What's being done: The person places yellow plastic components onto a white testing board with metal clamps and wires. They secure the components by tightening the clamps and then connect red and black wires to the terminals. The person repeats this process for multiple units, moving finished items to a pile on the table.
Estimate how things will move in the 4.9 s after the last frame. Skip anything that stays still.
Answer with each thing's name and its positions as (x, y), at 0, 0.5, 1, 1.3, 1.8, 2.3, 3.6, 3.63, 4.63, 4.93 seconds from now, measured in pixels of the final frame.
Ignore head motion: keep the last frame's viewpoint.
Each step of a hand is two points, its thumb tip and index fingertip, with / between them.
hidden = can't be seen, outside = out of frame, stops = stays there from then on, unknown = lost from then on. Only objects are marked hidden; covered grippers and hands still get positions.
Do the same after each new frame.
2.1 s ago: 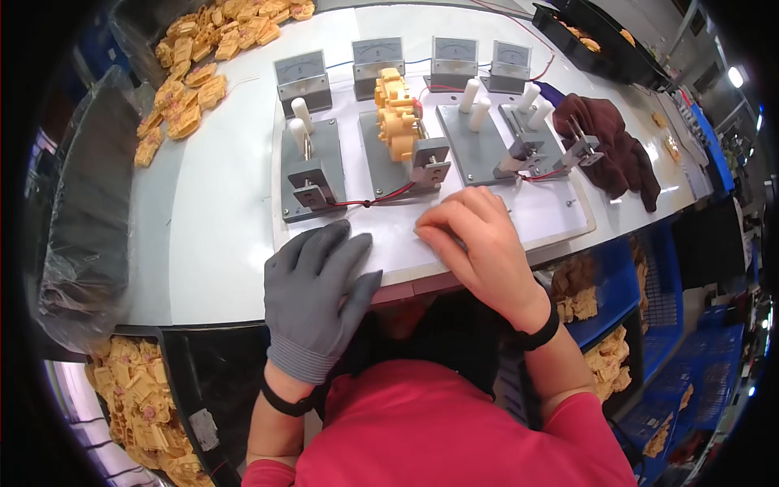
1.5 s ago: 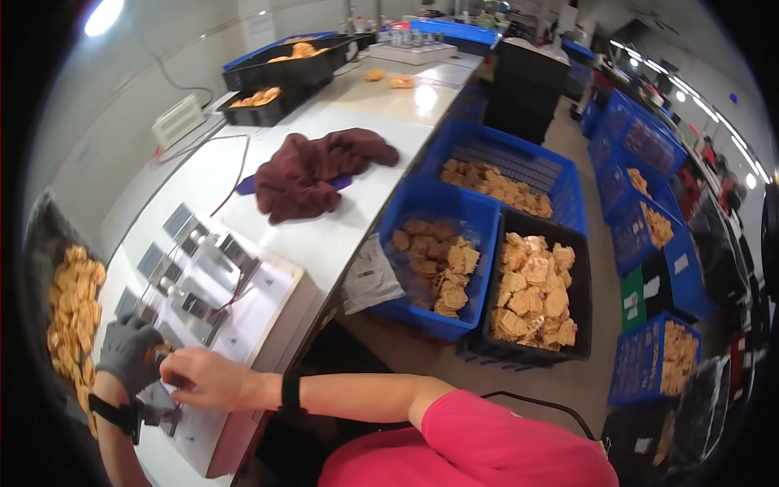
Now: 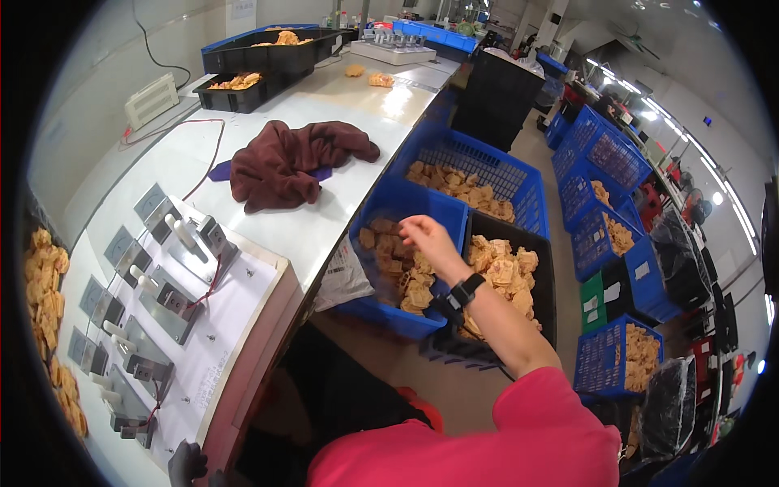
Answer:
yellow plastic gearbox: hidden hidden hidden hidden hidden (96, 428) (102, 416) (102, 417) (95, 386) (103, 390)
left hand: (210, 475)/(186, 445) (179, 448)/(168, 435) (189, 445)/(170, 429) (203, 449)/(176, 430) unknown
right hand: (405, 223)/(401, 224) (236, 352)/(222, 336) (226, 331)/(215, 308) (243, 294)/(233, 283) (233, 347)/(224, 348) (236, 346)/(227, 348) (162, 445)/(136, 421) (163, 446)/(138, 423) (167, 450)/(139, 429) (162, 444)/(134, 421)

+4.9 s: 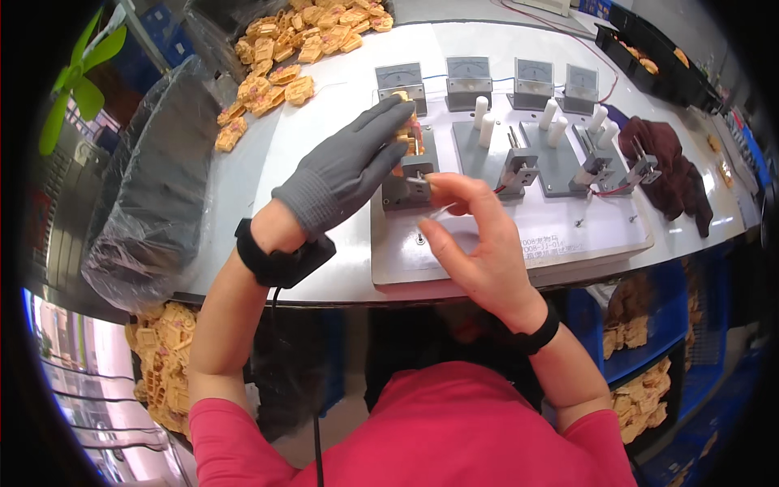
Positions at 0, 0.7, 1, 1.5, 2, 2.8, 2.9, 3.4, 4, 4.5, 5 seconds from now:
yellow plastic gearbox: (299, 90) (299, 90) (299, 90) (314, 103) (261, 119) (425, 75) (429, 73) (480, 96) (496, 123) stops
gray metal sliding clamp: (519, 170) (519, 170) (519, 170) (519, 170) (519, 170) (525, 192) (528, 193) (530, 192) (526, 171) stops
left hand: (396, 151)/(400, 105) (409, 285)/(406, 241) (310, 122)/(295, 108) (322, 117)/(303, 101) (246, 148)/(250, 115) (400, 43)/(414, 82) (403, 41)/(416, 79) (484, 75)/(462, 78) (434, 103)/(438, 68) (268, 153)/(259, 139) (251, 141)/(235, 132)
right hand: (428, 230)/(431, 186) (528, 241)/(526, 230) (553, 236)/(552, 222) (543, 246)/(545, 233) (567, 224)/(572, 204) (514, 218)/(518, 189) (515, 219)/(519, 188) (509, 220)/(512, 188) (511, 200)/(515, 181) (515, 230)/(515, 221) (522, 252)/(518, 238)

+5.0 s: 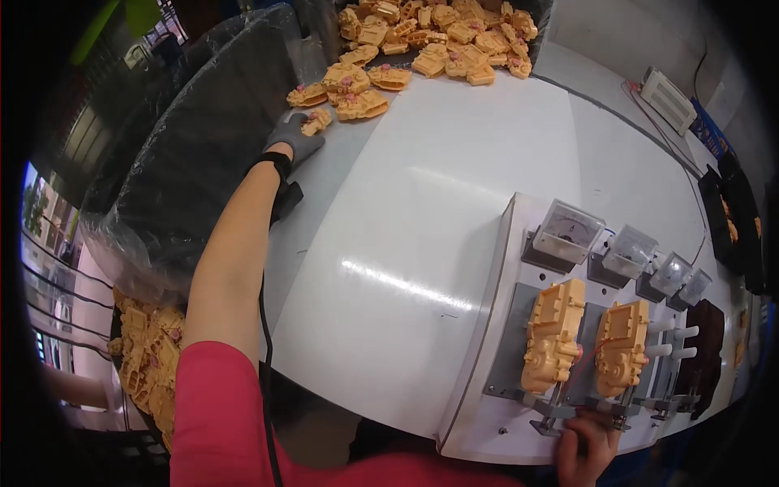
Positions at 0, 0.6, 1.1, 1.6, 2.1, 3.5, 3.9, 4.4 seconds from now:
yellow plastic gearbox: (315, 121) (371, 271) (585, 442) (608, 415) (691, 324) (664, 346) stops
left hand: (318, 141)/(302, 120) (344, 250)/(388, 187) (545, 414)/(573, 328) (564, 394)/(596, 324) (661, 294)/(701, 270) (607, 434)/(661, 413) (467, 432)/(472, 416) (483, 430)/(486, 415)
right hand: (565, 429)/(570, 420) (581, 412)/(597, 404) (586, 416)/(623, 387) (584, 421)/(620, 387) (642, 409)/(664, 391) (623, 420)/(635, 416) (565, 420)/(570, 421) (597, 424)/(603, 418)

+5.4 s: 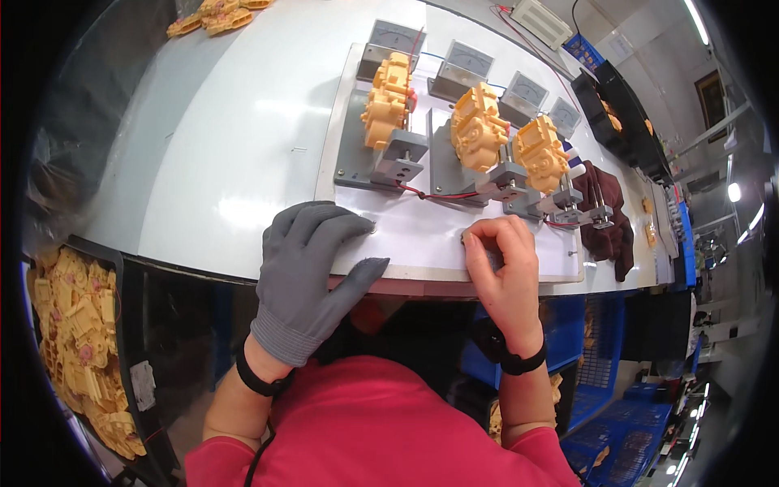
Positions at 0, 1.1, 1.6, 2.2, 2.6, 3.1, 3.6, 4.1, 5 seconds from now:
left hand: (374, 259)/(360, 224) (374, 264)/(361, 230) (377, 264)/(362, 228) (383, 231)/(373, 219) (367, 228)/(361, 216) (364, 228)/(358, 216) (341, 231)/(335, 218) (323, 212)/(320, 202) (347, 232)/(345, 217)
right hand: (468, 240)/(472, 238) (468, 246)/(475, 240) (471, 243)/(477, 239) (480, 245)/(486, 241) (528, 247)/(536, 236) (532, 245)/(534, 243) (524, 246)/(526, 244) (518, 242)/(519, 238) (526, 248)/(527, 242)

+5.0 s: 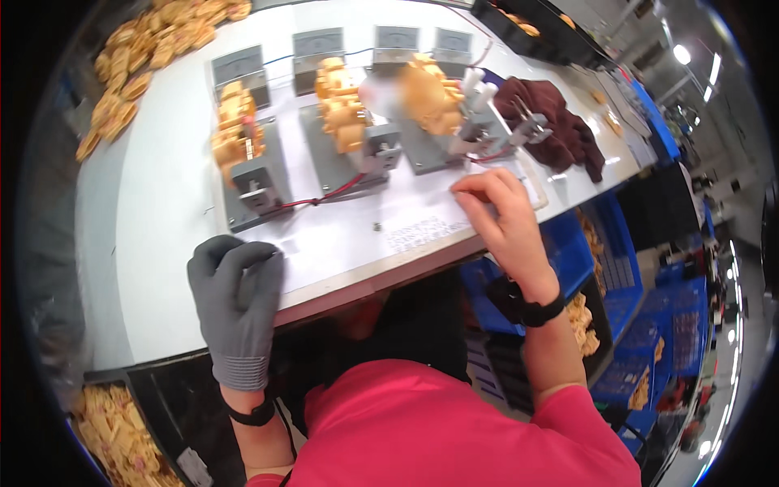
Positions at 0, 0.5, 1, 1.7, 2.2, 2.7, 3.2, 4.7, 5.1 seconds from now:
right hand: (464, 197)/(462, 190) (466, 195)/(462, 187) (467, 197)/(463, 190) (466, 196)/(463, 188) (466, 196)/(463, 188) (466, 196)/(463, 188) (467, 195)/(464, 187) (367, 228)/(374, 225) (358, 219)/(370, 217)

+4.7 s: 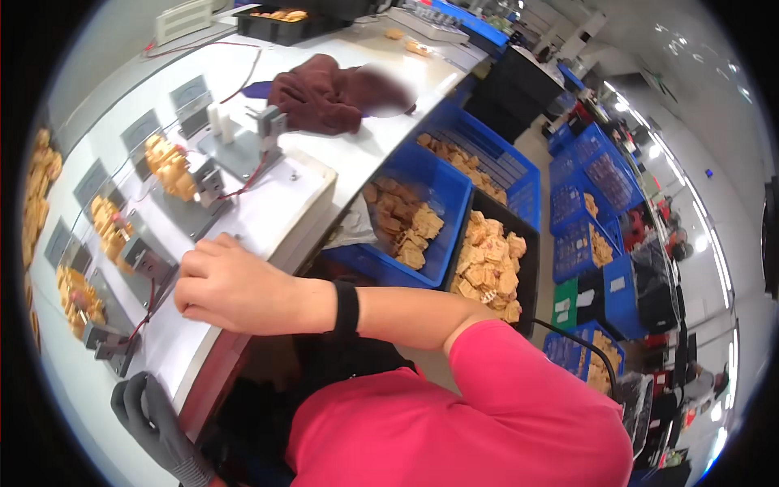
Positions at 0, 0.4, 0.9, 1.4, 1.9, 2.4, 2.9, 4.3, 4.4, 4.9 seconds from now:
left hand: (148, 385)/(142, 375) (143, 390)/(137, 377) (150, 390)/(144, 382) (168, 383)/(157, 378) (169, 381)/(156, 376) (168, 381)/(156, 375) stops
right hand: (196, 313)/(198, 307) (187, 309)/(193, 302) (188, 308)/(194, 301) (210, 300)/(202, 294) (215, 293)/(202, 288) (216, 294)/(202, 290) (218, 293)/(204, 288) (269, 217)/(265, 211) (270, 216)/(266, 211) (264, 214)/(267, 211)

